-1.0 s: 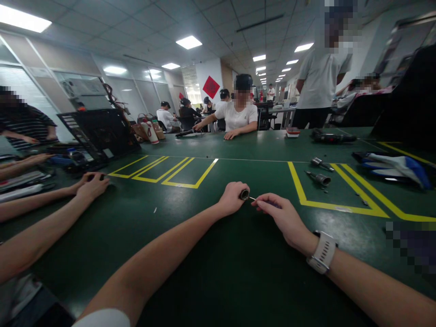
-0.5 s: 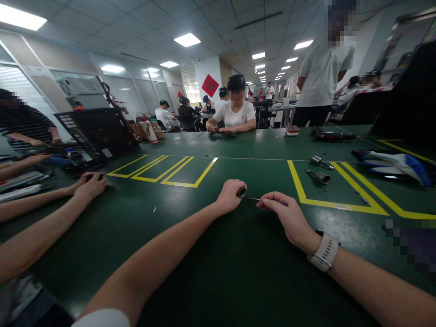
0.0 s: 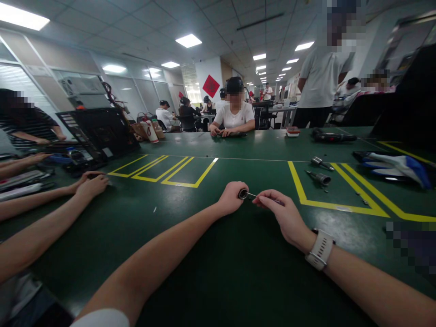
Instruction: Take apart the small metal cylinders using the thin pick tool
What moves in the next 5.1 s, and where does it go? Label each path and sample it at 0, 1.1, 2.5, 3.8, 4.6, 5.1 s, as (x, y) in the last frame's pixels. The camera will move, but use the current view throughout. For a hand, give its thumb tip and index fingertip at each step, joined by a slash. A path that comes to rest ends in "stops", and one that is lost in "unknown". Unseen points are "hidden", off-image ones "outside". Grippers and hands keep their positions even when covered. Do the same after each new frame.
thin pick tool with purple handle: (266, 198) (268, 200) (274, 194) (260, 195) stops
right hand: (260, 197)/(257, 199) (263, 196)/(261, 201) (270, 187)/(265, 196) (261, 193)/(259, 195) (263, 193)/(263, 194) (263, 192)/(263, 194)

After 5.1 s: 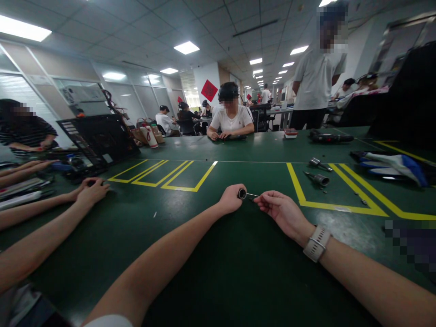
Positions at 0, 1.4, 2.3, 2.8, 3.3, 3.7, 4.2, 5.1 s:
thin pick tool with purple handle: (260, 196) (274, 194) (244, 196) (238, 192) (248, 193) (254, 187) (286, 179) (306, 183)
short hollow metal cylinder: (242, 193) hidden (236, 187) hidden hidden hidden hidden hidden
left hand: (239, 198)/(245, 197) (251, 198)/(250, 198) (231, 192)/(237, 181) (233, 191)/(239, 181) (236, 194)/(240, 182) (238, 194)/(241, 184) (239, 195)/(243, 185) (240, 196)/(244, 187)
right hand: (262, 195)/(262, 196) (264, 193)/(265, 192) (237, 201)/(237, 196) (232, 201)/(230, 190) (246, 198)/(244, 197) (256, 195)/(251, 198) (287, 187)/(282, 188) (300, 185)/(297, 180)

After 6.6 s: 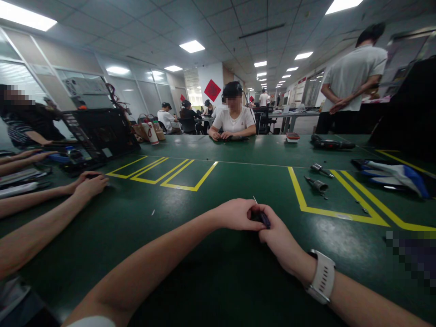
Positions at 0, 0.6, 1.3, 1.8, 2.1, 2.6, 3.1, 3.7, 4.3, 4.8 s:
thin pick tool with purple handle: (263, 215) (267, 205) (279, 212) (282, 214) (282, 214) (286, 213) (284, 214) (282, 225) (272, 221) (270, 221)
short hollow metal cylinder: (255, 215) (248, 196) (244, 191) (249, 197) (254, 200) (266, 216) (253, 200) (249, 198) stops
left hand: (263, 231)/(256, 219) (250, 191)/(248, 199) (241, 185)/(243, 189) (246, 193)/(250, 190) (251, 195)/(255, 192) (266, 213)/(269, 209) (251, 195)/(255, 194) (246, 194)/(249, 192) (253, 203)/(251, 192) (253, 202)/(250, 193)
right hand: (260, 236)/(249, 212) (263, 213)/(257, 204) (274, 196)/(279, 210) (275, 196)/(281, 210) (275, 197)/(281, 211) (280, 196)/(286, 211) (278, 197)/(282, 211) (265, 216)/(268, 230) (261, 218)/(261, 223) (259, 219)/(259, 225)

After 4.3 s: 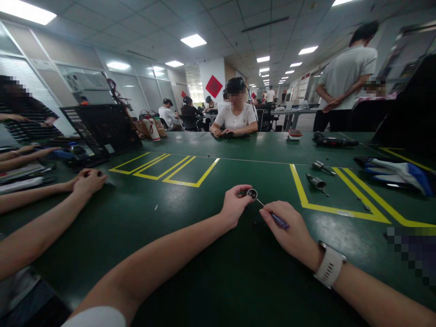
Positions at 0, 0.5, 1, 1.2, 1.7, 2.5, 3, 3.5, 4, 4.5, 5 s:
thin pick tool with purple handle: (274, 216) (272, 216) (277, 214) (285, 211) (285, 212) (274, 216) (272, 214) (270, 215) (279, 214) (281, 218) (271, 219)
left hand: (255, 199)/(252, 188) (254, 198)/(252, 189) (252, 195)/(250, 189) (249, 195)/(249, 188) (249, 195)/(249, 189) (252, 196)/(251, 190) (253, 197)/(253, 190) (251, 196)/(253, 191) (246, 193)/(249, 188) (246, 196)/(249, 189) (249, 197)/(251, 188)
right hand: (262, 213)/(262, 218) (261, 214)/(260, 219) (264, 209)/(265, 217) (281, 191)/(291, 212) (277, 193)/(289, 213) (264, 214)/(261, 219) (263, 212)/(261, 217) (262, 214)/(259, 218) (275, 197)/(282, 217) (260, 210)/(272, 230) (259, 215)/(262, 226)

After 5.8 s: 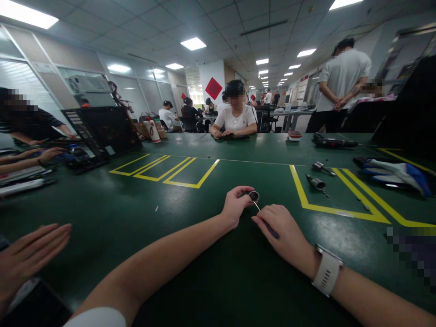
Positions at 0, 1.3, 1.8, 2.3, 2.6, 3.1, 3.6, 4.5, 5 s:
thin pick tool with purple handle: (266, 223) (265, 224) (266, 223) (268, 221) (268, 222) (269, 221) (269, 224) (277, 209) (274, 211)
right hand: (256, 219)/(256, 226) (259, 222)/(251, 222) (259, 220)/(252, 222) (261, 219)/(255, 221) (260, 219)/(254, 222) (260, 217)/(254, 220) (261, 220)/(255, 225) (265, 206)/(261, 209) (262, 208)/(258, 210)

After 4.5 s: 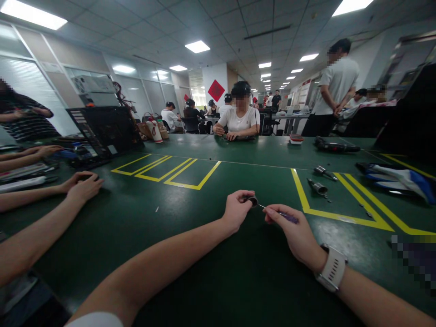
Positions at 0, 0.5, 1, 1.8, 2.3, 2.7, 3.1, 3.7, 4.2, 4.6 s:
thin pick tool with purple handle: (279, 213) (276, 215) (267, 224) (266, 227) (265, 227) (265, 228) (264, 229) (271, 219) (319, 184) (298, 192)
short hollow metal cylinder: (252, 202) (251, 200) (252, 201) (252, 202) (252, 202) (251, 202) (240, 190) (228, 183) (230, 182) (231, 181)
metal cylinder with tapered shaft: (318, 188) (318, 188) (318, 188) (318, 188) (318, 188) (318, 188) (318, 188) (318, 188) (300, 190) (291, 191)
left hand: (254, 202)/(255, 194) (253, 201)/(253, 192) (254, 201)/(255, 193) (254, 201)/(255, 193) (255, 201)/(255, 194) (253, 200)/(254, 195) (243, 196)/(244, 184) (231, 188)/(233, 180) stops
right hand: (267, 210)/(263, 212) (264, 212)/(260, 213) (261, 224)/(254, 225) (261, 225)/(255, 228) (261, 226)/(256, 230) (260, 225)/(255, 228) (259, 230)/(252, 231) (264, 216)/(258, 217) (310, 182)/(318, 182) (292, 193)/(293, 189)

